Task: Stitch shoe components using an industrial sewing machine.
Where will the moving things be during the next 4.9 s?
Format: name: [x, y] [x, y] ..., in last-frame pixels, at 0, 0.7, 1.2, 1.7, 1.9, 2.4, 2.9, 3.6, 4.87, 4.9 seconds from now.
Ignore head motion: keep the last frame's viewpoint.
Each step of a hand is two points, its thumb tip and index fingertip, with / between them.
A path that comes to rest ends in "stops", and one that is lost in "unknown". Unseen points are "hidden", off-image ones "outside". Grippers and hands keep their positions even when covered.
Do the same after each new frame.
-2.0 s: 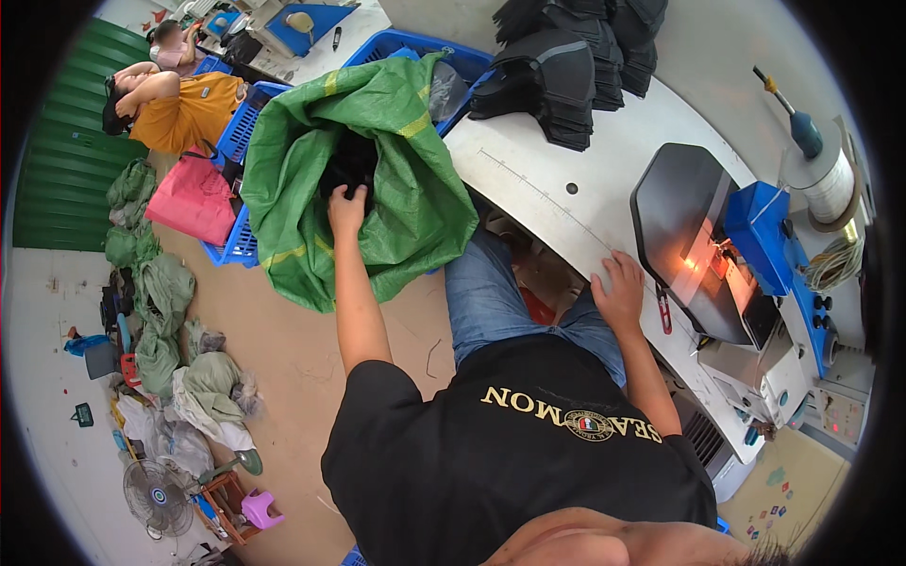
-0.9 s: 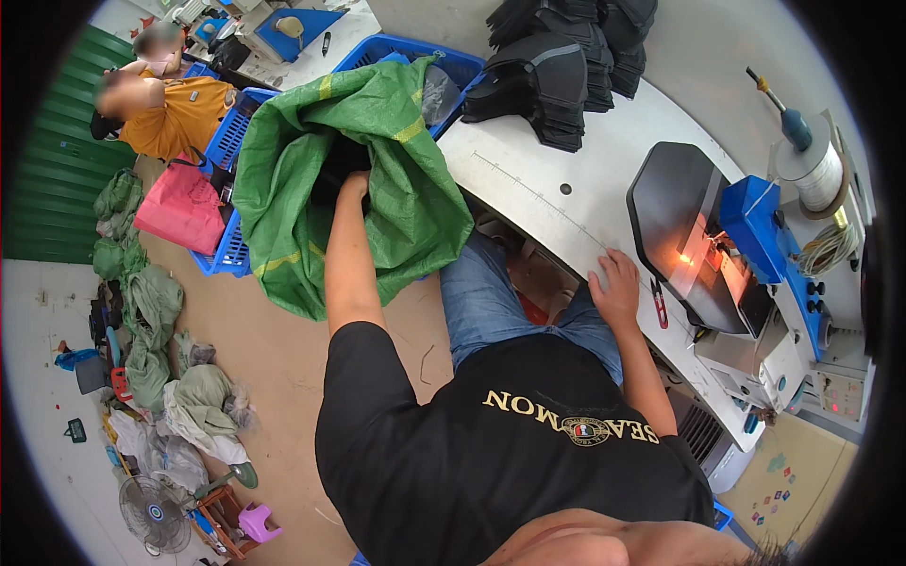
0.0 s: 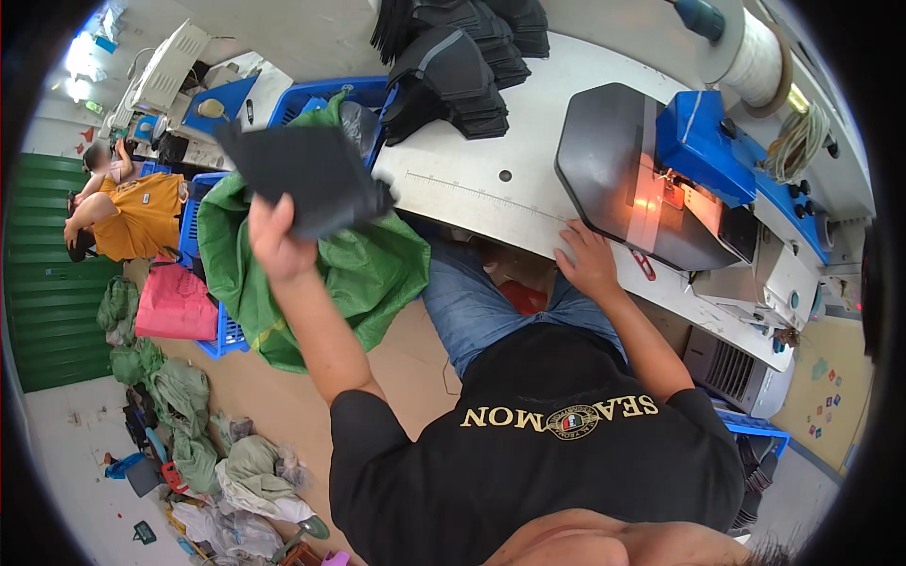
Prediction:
stack of black shoe panels: [309, 177] [452, 55] [448, 49] stops
left hand: [283, 201]/[280, 158] [455, 47]/[408, 30] [445, 63]/[395, 42] [325, 236]/[317, 240] [327, 218]/[314, 224] [330, 174]/[318, 174] [319, 174]/[307, 174] [321, 219]/[301, 210] [257, 265]/[260, 253] [257, 274]/[260, 259]

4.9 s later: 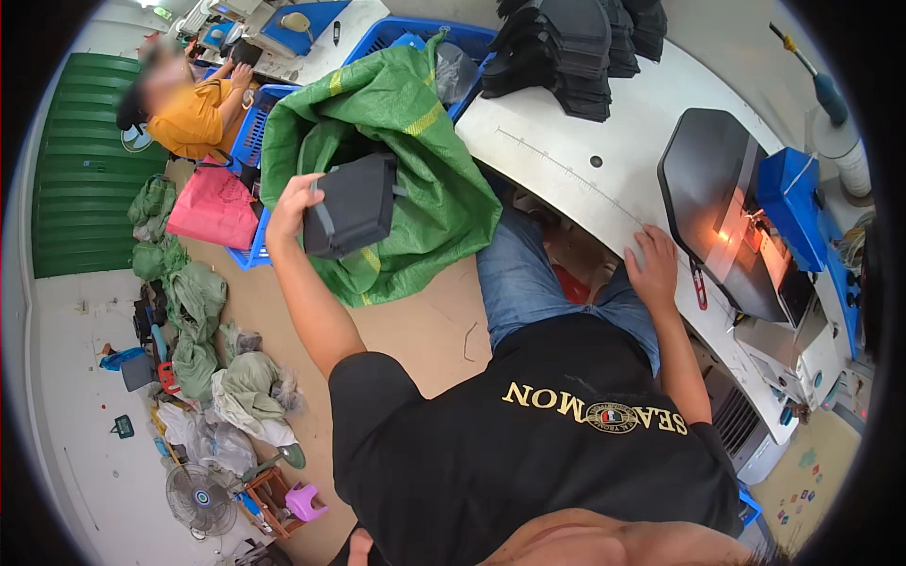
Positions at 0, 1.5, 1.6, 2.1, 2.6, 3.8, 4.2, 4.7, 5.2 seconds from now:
stack of black shoe panels with grey strip: [351, 205] [599, 240] [597, 243] [584, 232] [480, 208] [607, 297] [591, 301] [618, 316] [606, 320]
left hand: [316, 191]/[321, 176] [565, 255]/[573, 233] [560, 244]/[574, 229] [544, 223]/[567, 232] [458, 202]/[482, 199] [579, 301]/[589, 240] [580, 301]/[602, 257] [592, 279]/[590, 258] [584, 300]/[573, 280]
right hand: [631, 252]/[640, 237] [620, 232]/[608, 223] [618, 234]/[607, 226] [599, 258]/[596, 252] [673, 218]/[672, 212] [609, 248]/[600, 253] [622, 287]/[608, 284] [623, 284]/[605, 295] [635, 250]/[611, 262]

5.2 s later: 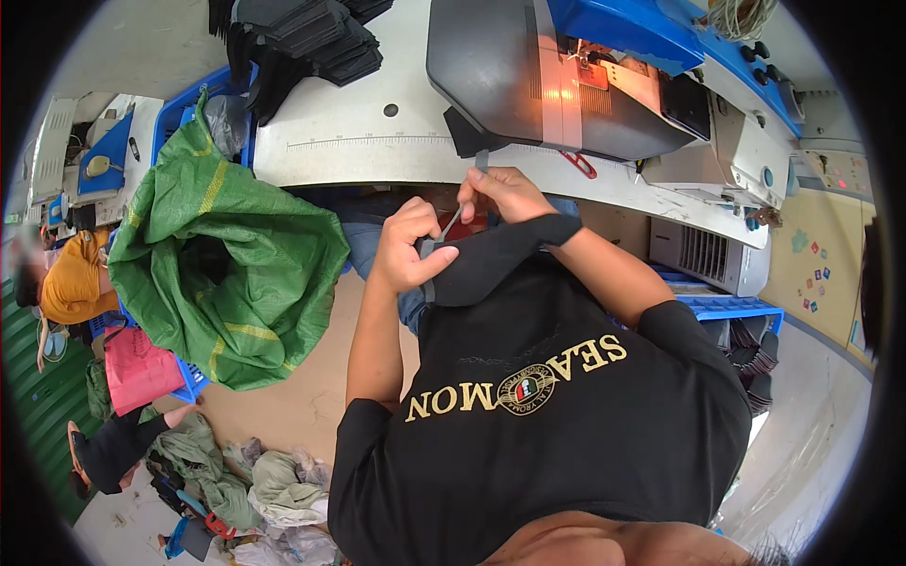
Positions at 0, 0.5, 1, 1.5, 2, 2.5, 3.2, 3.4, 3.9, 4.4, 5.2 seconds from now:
red thread snips: [579, 164] [535, 187] [480, 218] [454, 241] [446, 233] [486, 190] [464, 180] [469, 179] [518, 162] [530, 161] [543, 163]
stack of black shoe panels with grey strip: [488, 258] [436, 237] [454, 232] [450, 216] [445, 225] [437, 226] [428, 216] [418, 232] [209, 2] outside outside
thin stack of black shoe panels: [469, 134] [469, 134] [469, 134] [469, 134] [469, 134] [469, 134] [469, 134] [469, 134] [469, 134] [469, 134] [379, 156]
left hand: [451, 254]/[429, 242] [384, 230]/[387, 239] [413, 224]/[421, 221] [419, 242]/[427, 225] [411, 239]/[412, 223] [376, 224]/[391, 225] [401, 243]/[402, 237] [384, 256]/[389, 243] [153, 32]/[186, 9] [312, 35]/[307, 49] [363, 182]/[362, 142]
right hand: [474, 171]/[459, 198] [568, 151]/[579, 132] [493, 223]/[503, 215] [457, 253]/[472, 235] [456, 243]/[471, 233] [473, 201]/[481, 216] [443, 206]/[442, 196] [452, 198]/[453, 199] [504, 170]/[510, 174] [511, 165]/[526, 179] [518, 162]/[536, 178]

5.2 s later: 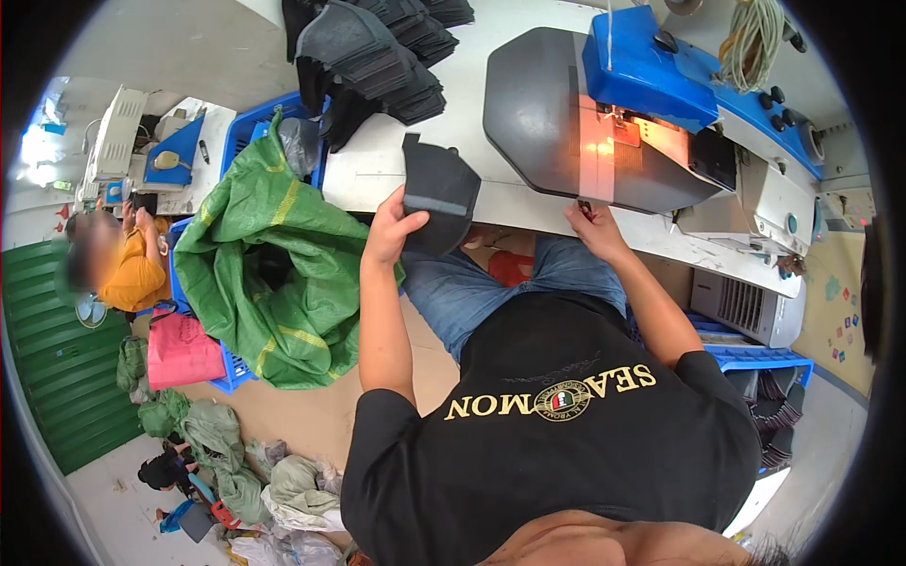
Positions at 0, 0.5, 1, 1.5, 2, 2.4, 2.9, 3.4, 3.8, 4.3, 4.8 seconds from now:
green woven sack: [276, 262] [276, 262] [276, 262] [276, 262] [289, 268] [294, 260] stops
red thread snips: [586, 211] [588, 206] [586, 206] [594, 202] [594, 194] [597, 192] [595, 194] [594, 195] [591, 194] [589, 200] [515, 208]
thin stack of black shoe panels: [439, 195] [295, 32] [333, 31] [345, 47] [345, 47] [345, 47] [345, 47] [345, 47] [345, 47] hidden hidden
stack of black shoe panels with grey stripe: hidden hidden hidden hidden hidden hidden hidden hidden hidden [288, 290] [409, 204]
black shoe panels with maroon underside: hidden hidden hidden hidden hidden hidden hidden hidden hidden [273, 223] [305, 229]
left hand: [424, 217]/[424, 180] [279, 42]/[283, 43] [323, 41]/[289, 39] [317, 91]/[306, 93] [314, 206]/[288, 205] [301, 187]/[293, 179] [311, 225]/[293, 234] [318, 210]/[320, 204] [306, 224]/[294, 235] [273, 308]/[275, 293] [414, 222]/[407, 201]
right hand: [564, 209]/[580, 224] [565, 208]/[583, 225] [564, 208]/[580, 224] [570, 207]/[583, 220] [573, 201]/[589, 214] [576, 197]/[591, 212] [574, 199]/[590, 213] [574, 199]/[588, 214] [572, 200]/[586, 214] [567, 205]/[583, 221] [498, 214]/[506, 219]

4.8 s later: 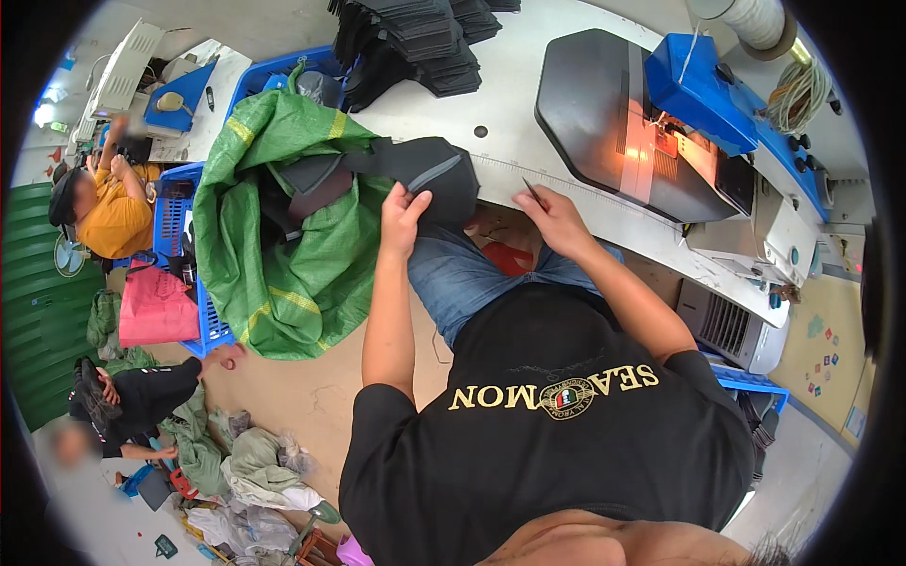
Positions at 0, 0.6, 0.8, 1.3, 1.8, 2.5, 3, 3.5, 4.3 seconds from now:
red thread snips: [537, 197] [535, 175] [564, 174] hidden hidden hidden hidden hidden hidden
stack of black shoe panels with grey stripe: [429, 175] [485, 179] [491, 181] [506, 143] [500, 162] [507, 154] [512, 151] [520, 158] [512, 144]
black shoe panels with maroon underside: [314, 181] [314, 181] [314, 181] [314, 181] [314, 181] [314, 181] [286, 215] [464, 143] [480, 220]
left hand: [431, 195]/[426, 173] [475, 179]/[485, 174] [483, 173]/[488, 165] [515, 153]/[492, 122] [504, 152]/[473, 135] [503, 166]/[478, 144] [275, 217]/[278, 209] [430, 121]/[448, 120] [465, 173]/[492, 187]
right hand: [520, 199]/[524, 207] [515, 181]/[522, 171] [545, 178]/[553, 168] [593, 174]/[600, 151] [520, 188]/[536, 165] [530, 157]/[540, 140] [537, 153]/[552, 138] [534, 155]/[544, 143] [522, 208]/[526, 199]

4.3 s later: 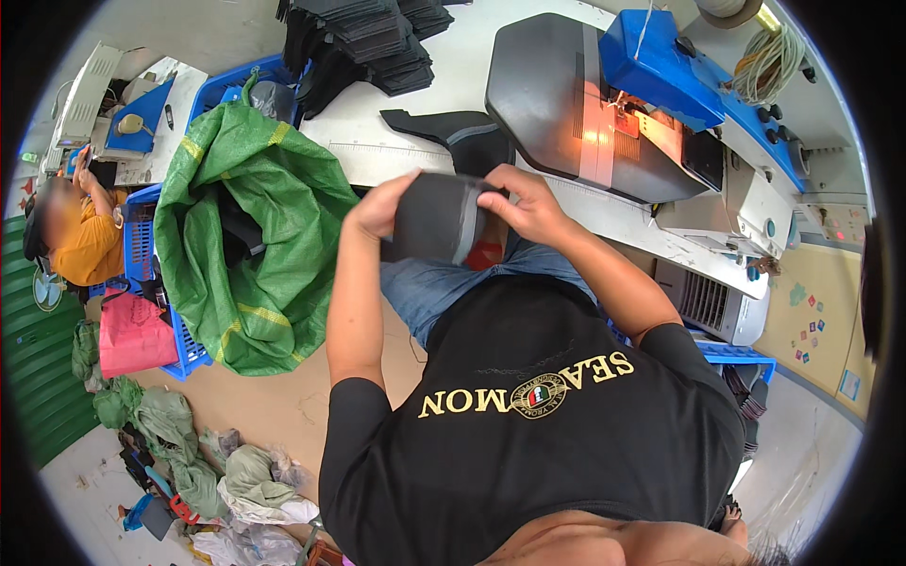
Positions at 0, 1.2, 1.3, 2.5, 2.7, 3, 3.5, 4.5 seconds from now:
stack of black shoe panels with grey stripe: [467, 137] [465, 156] [465, 156] [451, 167] [379, 154] outside outside [361, 3]
black shoe panels with maroon underside: [439, 218] [462, 150] [462, 150] [451, 161] [379, 148] outside outside outside
left hand: [420, 171]/[449, 183] [450, 159]/[426, 145] [450, 160]/[425, 148] [442, 175]/[435, 153] [361, 170]/[337, 141] [251, 12]/outside outside [235, 234]/[231, 243]
right hand: [480, 202]/[484, 192] [477, 142]/[485, 136] [474, 148]/[487, 133] [478, 170]/[476, 143] [503, 188]/[505, 162] [507, 198]/[511, 182] [504, 203]/[508, 192] [508, 203]/[513, 198]

